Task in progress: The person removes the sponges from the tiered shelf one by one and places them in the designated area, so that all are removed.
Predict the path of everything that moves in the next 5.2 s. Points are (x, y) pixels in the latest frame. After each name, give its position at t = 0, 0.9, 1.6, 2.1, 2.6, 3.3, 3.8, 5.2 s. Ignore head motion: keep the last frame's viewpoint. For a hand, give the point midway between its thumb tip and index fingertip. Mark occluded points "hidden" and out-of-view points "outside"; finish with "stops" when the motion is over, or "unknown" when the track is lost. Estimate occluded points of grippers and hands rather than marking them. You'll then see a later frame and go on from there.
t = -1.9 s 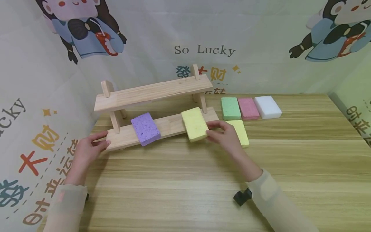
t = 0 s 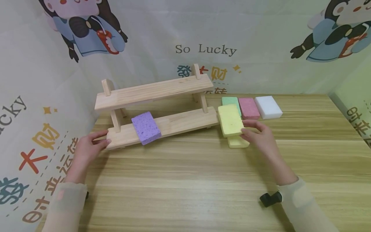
yellow sponge: (231, 120) (251, 122) (260, 126) (260, 130) (260, 131) stops
right hand: (233, 125) (252, 128) (260, 132) (259, 134) unknown

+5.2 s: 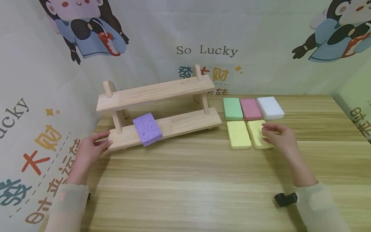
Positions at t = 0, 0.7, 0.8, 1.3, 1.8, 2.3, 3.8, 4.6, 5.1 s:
purple sponge: (147, 129) (147, 129) (147, 129) (147, 129) (147, 129) (147, 129) (148, 133) (164, 132) (180, 129)
right hand: (252, 128) (232, 123) (230, 123) (215, 123) (198, 126) (177, 129) (160, 133) (176, 132) (191, 130)

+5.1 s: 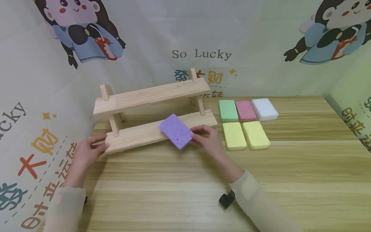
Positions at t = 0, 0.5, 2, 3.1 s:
purple sponge: (176, 131) (195, 127) (255, 114) hidden
right hand: (187, 132) (204, 128) (259, 121) unknown

